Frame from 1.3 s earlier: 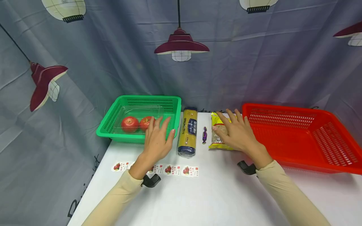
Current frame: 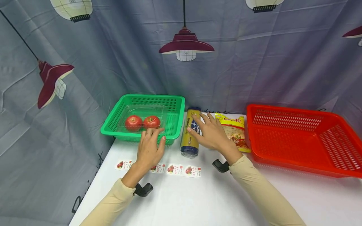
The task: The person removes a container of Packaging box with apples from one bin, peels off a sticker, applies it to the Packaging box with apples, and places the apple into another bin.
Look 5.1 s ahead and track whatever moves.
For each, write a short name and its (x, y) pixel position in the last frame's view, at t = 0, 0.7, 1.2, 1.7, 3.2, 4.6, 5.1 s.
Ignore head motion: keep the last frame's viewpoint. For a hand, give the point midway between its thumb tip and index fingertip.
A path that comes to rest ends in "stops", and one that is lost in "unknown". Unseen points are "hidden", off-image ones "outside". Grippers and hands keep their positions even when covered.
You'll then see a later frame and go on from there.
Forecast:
left hand: (167, 133) (161, 142) (157, 141) stops
right hand: (193, 122) (181, 123) (176, 124) (172, 125) (160, 121) (156, 114) (157, 115)

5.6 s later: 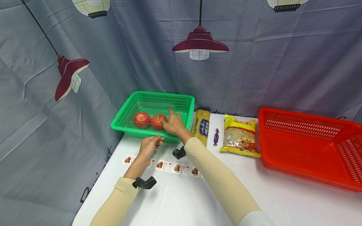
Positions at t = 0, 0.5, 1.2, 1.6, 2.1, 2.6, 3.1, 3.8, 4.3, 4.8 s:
clear plastic box with two apples: (151, 117) (152, 117) (152, 117) (153, 116) (152, 113) (152, 112) (154, 111) (159, 114) (162, 116) (168, 119)
right hand: (168, 114) (169, 114) (168, 113) (168, 112) (169, 110) (172, 109) (176, 108) (184, 111) (189, 114) (198, 118)

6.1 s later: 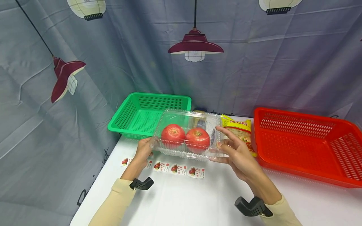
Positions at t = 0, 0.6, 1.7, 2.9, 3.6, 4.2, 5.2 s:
clear plastic box with two apples: (187, 134) (189, 145) (221, 175) (219, 181) stops
left hand: (162, 141) (163, 140) (162, 139) (162, 138) (162, 138) (156, 142) (131, 152)
right hand: (222, 136) (226, 148) (262, 182) (255, 186) (252, 188) stops

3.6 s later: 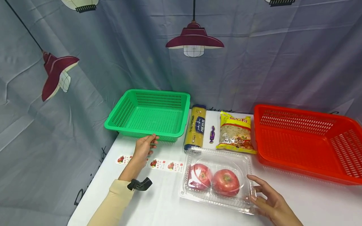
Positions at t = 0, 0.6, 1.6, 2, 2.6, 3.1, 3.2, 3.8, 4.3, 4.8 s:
white strip of fruit stickers: (158, 164) (158, 164) (158, 164) (158, 164) (158, 164) (159, 163) (159, 163) (160, 163) (159, 160) (160, 153)
single fruit label sticker: (123, 159) (123, 159) hidden hidden hidden hidden hidden (125, 152) (121, 146) (124, 136)
left hand: (160, 137) (154, 141) (129, 151) (130, 152) (131, 152) (132, 152) (132, 152) (130, 147) (129, 140) (131, 131)

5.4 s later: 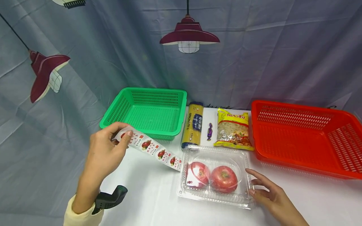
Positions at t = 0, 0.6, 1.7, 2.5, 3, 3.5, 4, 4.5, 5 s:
white strip of fruit stickers: (159, 152) (165, 153) (193, 155) (196, 159) (198, 153) (199, 149) (189, 162) (179, 156) (160, 157)
single fruit label sticker: (130, 136) (151, 138) (194, 152) (199, 152) (199, 155) (197, 159) (194, 159) (199, 164) (206, 157)
left hand: (134, 132) (160, 136) (201, 156) (202, 158) (201, 159) (201, 158) (196, 150) (183, 141) (159, 137)
right hand: (251, 181) (246, 160) (204, 158) (205, 159) (202, 164) (202, 166) (205, 167) (212, 167) (218, 162)

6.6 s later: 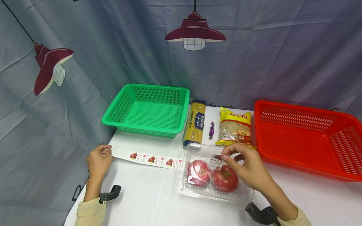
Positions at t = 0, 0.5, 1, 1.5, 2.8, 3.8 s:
left hand: (112, 148) (116, 150) (120, 150) (120, 151) (135, 144) (182, 156)
right hand: (226, 158) (227, 159) (226, 158) (227, 158) (225, 158) (218, 173)

